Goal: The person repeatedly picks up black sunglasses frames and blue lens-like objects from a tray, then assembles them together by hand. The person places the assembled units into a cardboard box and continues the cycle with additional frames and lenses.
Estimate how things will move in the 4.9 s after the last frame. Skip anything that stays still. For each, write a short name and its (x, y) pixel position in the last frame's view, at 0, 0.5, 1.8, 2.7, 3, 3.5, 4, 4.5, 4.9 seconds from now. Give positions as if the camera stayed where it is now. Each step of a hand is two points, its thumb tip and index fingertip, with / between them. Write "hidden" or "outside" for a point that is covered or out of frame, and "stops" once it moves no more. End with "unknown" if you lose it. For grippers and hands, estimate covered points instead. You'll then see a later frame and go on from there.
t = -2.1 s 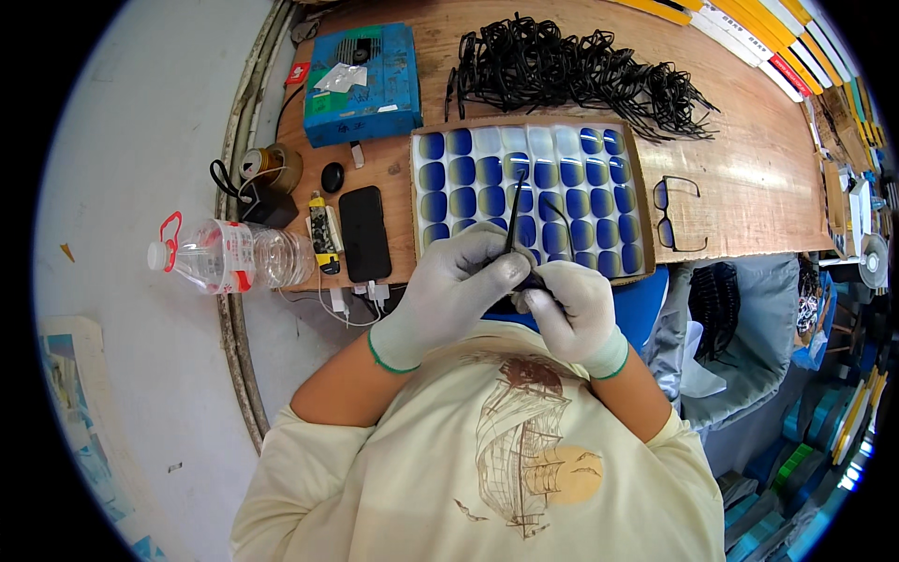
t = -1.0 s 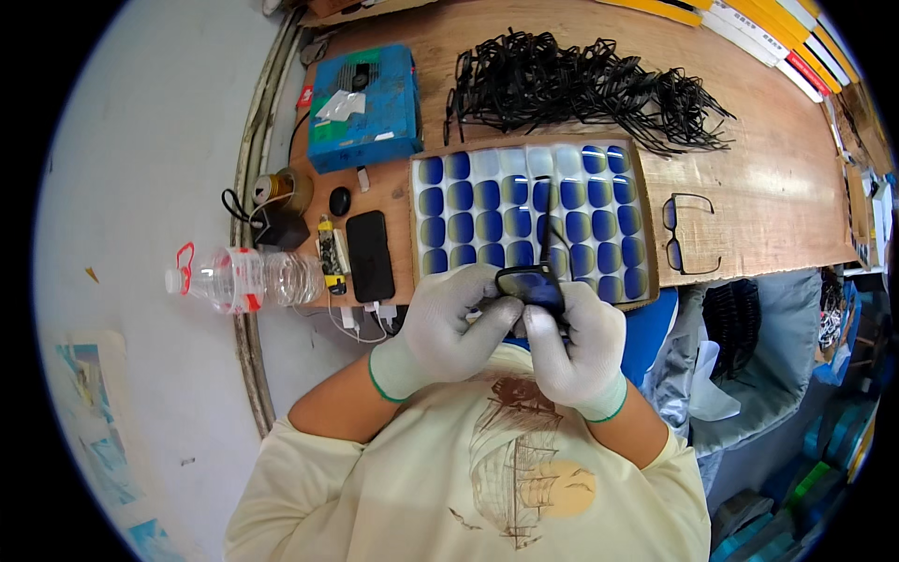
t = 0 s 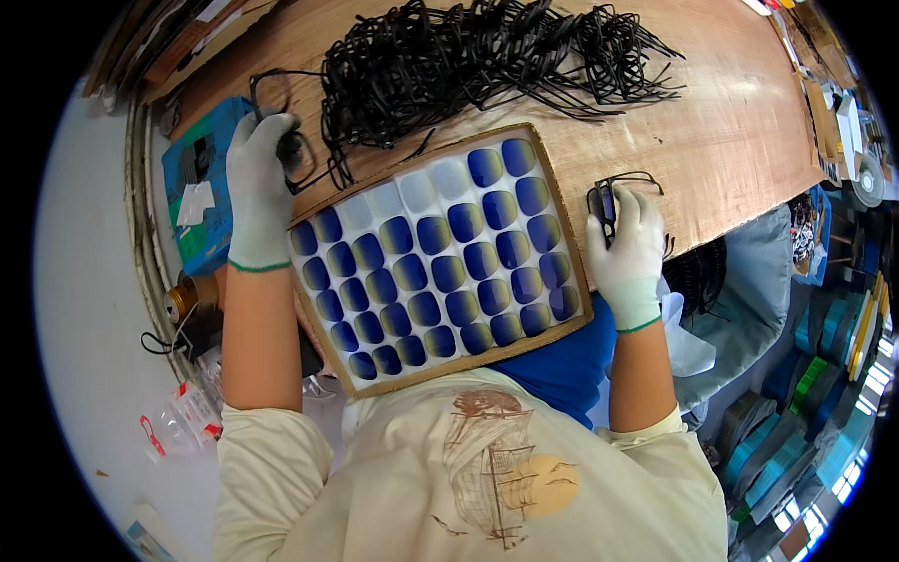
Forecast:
black sunglasses with blue lenses: (610, 214) (609, 233) stops
black sunglasses frame: (285, 140) (323, 338) (386, 408) (401, 396) (410, 342) (387, 416) (400, 433) (412, 427) (460, 380)
blue gradient lens: (485, 166) (489, 178) (394, 383) (416, 401) (419, 375) hidden hidden hidden hidden
blue gradient lens: (327, 225) (327, 225) (327, 225) (326, 227) (326, 227) (381, 416) (400, 440) (404, 436) (462, 387)
left hand: (285, 116)/(286, 109) (324, 326)/(337, 302) (387, 400)/(395, 391) (350, 263)/(335, 256) (336, 220)/(319, 212) (368, 410)/(380, 379) (389, 429)/(393, 414) (398, 426)/(392, 407) (411, 404)/(408, 359)
right hand: (588, 219)/(608, 190) (477, 195)/(488, 180) (421, 387)/(432, 389) (428, 403)/(427, 381) (437, 375)/(421, 323) (421, 411)/(413, 399) (433, 416)/(417, 407) (421, 425)/(429, 411) (488, 388)/(476, 351)

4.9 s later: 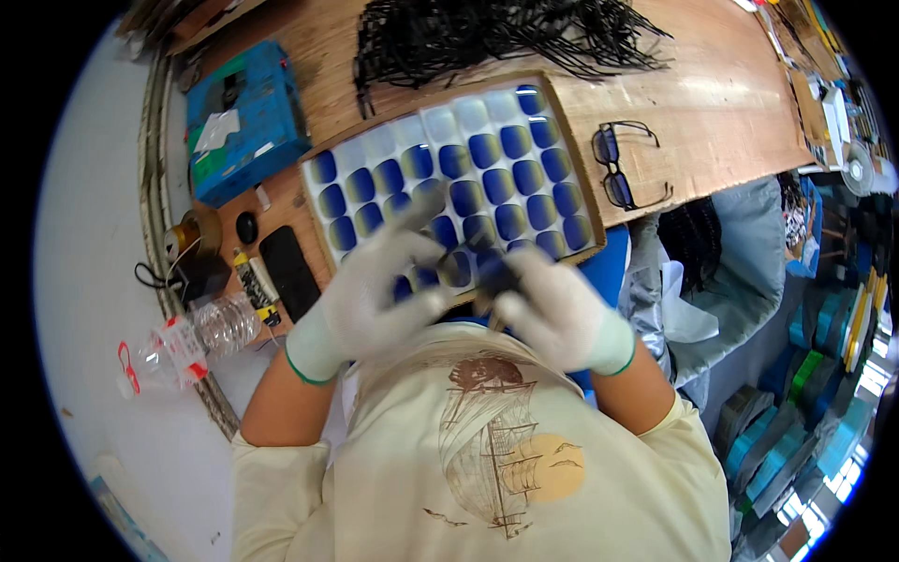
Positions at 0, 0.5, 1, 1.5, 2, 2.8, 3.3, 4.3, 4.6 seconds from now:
black sunglasses frame: (489, 277) (613, 155) (611, 161) (609, 169) stops
black sunglasses frame: hidden (357, 114) (318, 140) (406, 267) (406, 312) (419, 342) (409, 320) (395, 328) (453, 322)
blue gradient lens: (493, 275) (612, 145) (607, 146) stops
blue gradient lens: (530, 98) (530, 98) (530, 98) (428, 257) (403, 313) (416, 346) (404, 323) (395, 327) (455, 318)
left hand: (439, 295)/(434, 253) (365, 87)/(360, 90) (322, 145)/(328, 130) (388, 287)/(391, 259) (392, 333)/(401, 314) (396, 361)/(413, 350) (391, 346)/(403, 332) (389, 353)/(390, 312) (393, 255)/(383, 252)
right hand: (516, 289)/(503, 252) (603, 169)/(632, 151) (537, 108)/(544, 92) (443, 268)/(443, 237) (433, 301)/(440, 305) (446, 350)/(460, 350) (436, 330)/(454, 326) (409, 349)/(432, 334) (456, 331)/(451, 297)

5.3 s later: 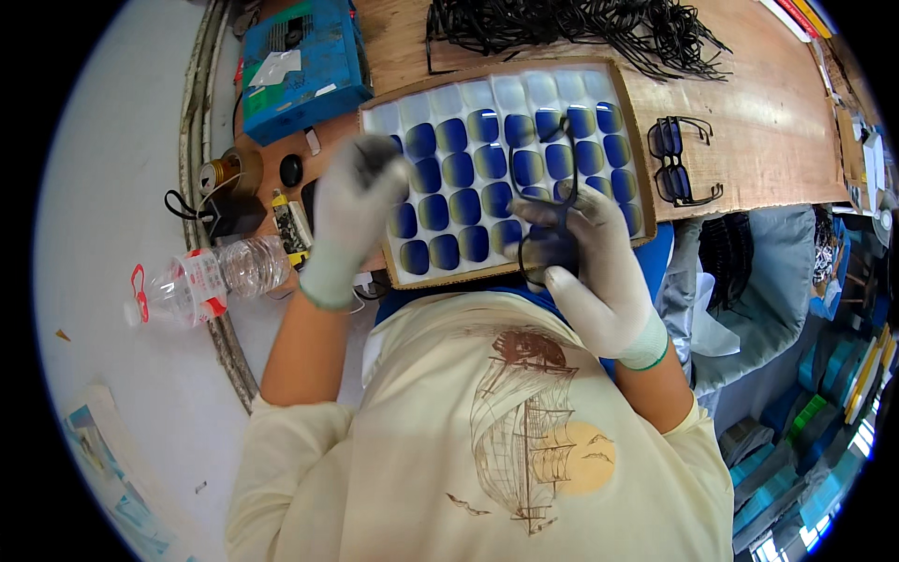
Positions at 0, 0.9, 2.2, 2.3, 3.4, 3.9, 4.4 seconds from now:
black sunglasses frame: (545, 218) (499, 289) (657, 154) (655, 154) stops
black sunglasses frame: hidden hidden hidden hidden (476, 177) (483, 219) (499, 235)
blue gradient lens: (382, 152) (504, 290) (657, 141) (654, 141) (647, 136) stops
blue gradient lens: (520, 129) (520, 129) (520, 129) (520, 129) (527, 180) (487, 214) (502, 232)
left hand: (402, 166)/(390, 155) (472, 311)/(478, 278) (539, 233)/(532, 219) (527, 215)/(519, 200) (461, 184)/(467, 177) (461, 243)/(471, 233) (474, 254)/(493, 248)
right hand: (551, 266)/(549, 194) (520, 309)/(507, 305) (642, 165)/(670, 159) (641, 166)/(668, 160) (530, 185)/(532, 171) (519, 211)/(515, 226) (537, 235)/(519, 248)

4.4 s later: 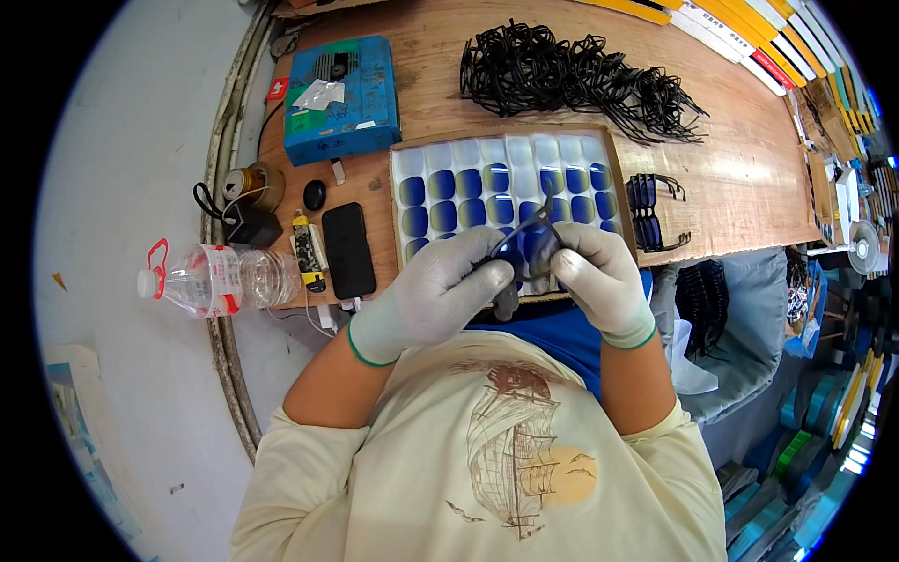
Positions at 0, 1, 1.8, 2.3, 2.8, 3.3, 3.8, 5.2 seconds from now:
black sunglasses frame: (523, 254) (528, 216) (583, 198) (549, 252) (523, 255) (537, 277) (528, 258) (644, 198)
blue gradient lens: (530, 247) (534, 208) (579, 222) (559, 279) hidden hidden hidden hidden
blue gradient lens: (494, 178) (494, 178) (495, 178) (513, 245) (524, 253) (540, 277) (530, 258) (642, 190)
left hand: (503, 267)/(516, 266) (523, 234)/(524, 206) (496, 187)/(474, 167) (512, 246)/(509, 234) (504, 254)/(512, 245) (522, 289)/(532, 276) (516, 273)/(518, 254) (445, 77)/(417, 72)
right hand: (554, 254)/(537, 267) (539, 231)/(535, 248) (579, 243)/(581, 188) (562, 277)/(557, 235) (534, 274)/(515, 278) (553, 299)/(537, 304) (543, 275)/(534, 274) (629, 199)/(651, 183)

